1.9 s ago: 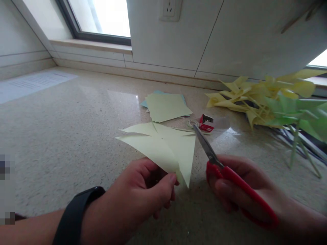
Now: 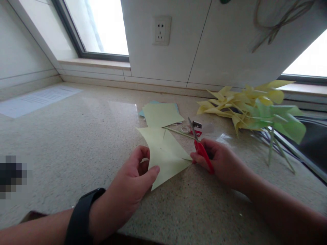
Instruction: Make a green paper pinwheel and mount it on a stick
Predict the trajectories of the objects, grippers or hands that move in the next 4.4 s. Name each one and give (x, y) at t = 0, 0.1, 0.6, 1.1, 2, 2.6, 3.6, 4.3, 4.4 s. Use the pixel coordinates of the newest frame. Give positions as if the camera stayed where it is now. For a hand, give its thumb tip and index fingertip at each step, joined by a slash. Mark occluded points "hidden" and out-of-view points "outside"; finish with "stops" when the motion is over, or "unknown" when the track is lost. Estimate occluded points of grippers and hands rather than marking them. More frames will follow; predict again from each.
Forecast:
light green paper square with diagonal slits: (164, 155) (165, 156) (158, 158) (166, 153) (166, 147) (166, 146) (166, 142) (166, 149) (166, 150)
red-handled scissors: (199, 146) (200, 147) (204, 143) (209, 146) (214, 144) (204, 159) (193, 161) stops
left hand: (164, 166)/(159, 153) (165, 167)/(158, 157) (143, 153)/(145, 146) (145, 146)/(154, 139) (170, 166)/(175, 158) (171, 164)/(174, 160) (176, 172)/(176, 161) (182, 184)/(181, 173) (181, 184)/(181, 177)
right hand: (189, 154)/(199, 159) (190, 153)/(199, 158) (193, 147)/(198, 156) (188, 156)/(193, 157) (191, 151)/(200, 154) (181, 181)/(189, 172) (174, 191)/(181, 174) (175, 184)/(187, 175) (175, 183)/(188, 176)

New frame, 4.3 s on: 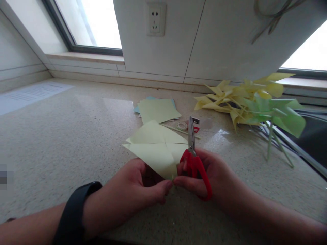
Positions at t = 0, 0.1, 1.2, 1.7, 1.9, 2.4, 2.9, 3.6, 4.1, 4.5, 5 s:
light green paper square with diagonal slits: (161, 146) (161, 148) (160, 150) (160, 150) (160, 150) (160, 151) (160, 151) (153, 146) (152, 146) stops
red-handled scissors: (193, 159) (193, 158) (194, 157) (194, 157) (194, 157) (194, 157) (193, 160) (210, 191) stops
left hand: (177, 183)/(177, 171) (177, 184)/(177, 175) (175, 184)/(173, 189) (175, 183)/(173, 189) (175, 184)/(172, 191) (175, 183)/(173, 189) (173, 178)/(171, 186) (164, 164)/(160, 174) (164, 163)/(159, 176) stops

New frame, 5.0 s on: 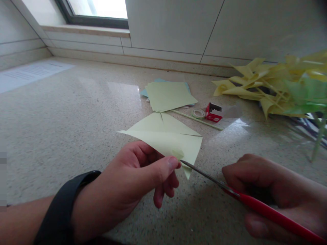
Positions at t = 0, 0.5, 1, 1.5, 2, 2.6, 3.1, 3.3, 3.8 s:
light green paper square with diagonal slits: (166, 135) (165, 134) (164, 134) (165, 134) (163, 133) (160, 132) (157, 129) stops
red-handled scissors: (239, 197) (238, 196) (237, 195) (236, 194) (235, 195) (234, 196) (226, 199) (225, 200) (221, 199)
left hand: (187, 161)/(178, 178) (189, 160)/(178, 174) (185, 157)/(178, 175) (187, 159)/(178, 176) (184, 156)/(178, 175) (184, 155)/(176, 172) (178, 148)/(174, 162) (177, 146)/(171, 165) (177, 145)/(170, 163)
right hand: (244, 226)/(238, 201) (238, 224)/(243, 210) (241, 227)/(247, 212) (236, 224)/(240, 209) (235, 219)/(243, 202) (231, 224)/(240, 206) (221, 225)/(234, 210) (220, 225)/(231, 210) (214, 222)/(229, 212)

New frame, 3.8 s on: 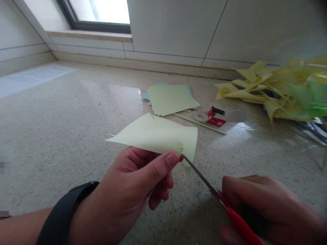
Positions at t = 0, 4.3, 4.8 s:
light green paper square with diagonal slits: (158, 135) (174, 150) (185, 158)
left hand: (181, 153)/(173, 172) (182, 174)/(177, 191) (187, 188)/(200, 181)

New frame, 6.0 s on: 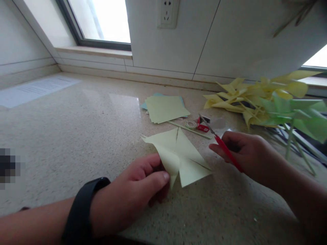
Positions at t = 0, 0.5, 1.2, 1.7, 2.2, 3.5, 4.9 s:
light green paper square with diagonal slits: (177, 155) (178, 173) (171, 155) (171, 158) (171, 167) (174, 167) (170, 170)
red-handled scissors: (220, 142) (215, 147) stops
left hand: (172, 177)/(180, 178) (150, 169)/(146, 182) (144, 143)/(140, 149) (145, 153)/(145, 145) (143, 152)/(148, 143) (143, 150)/(149, 142) (144, 148)/(145, 143)
right hand: (208, 148)/(224, 155) (210, 149)/(222, 155) (217, 150)/(218, 150) (217, 150)/(220, 150) (224, 140)/(227, 143) stops

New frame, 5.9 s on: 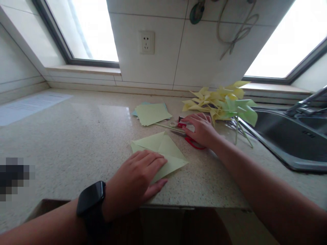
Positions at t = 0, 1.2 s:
small red and black box: (181, 123) (189, 128)
left hand: (166, 181)/(169, 164) (159, 175)/(166, 169)
right hand: (184, 128)/(181, 122) (193, 126)/(193, 128)

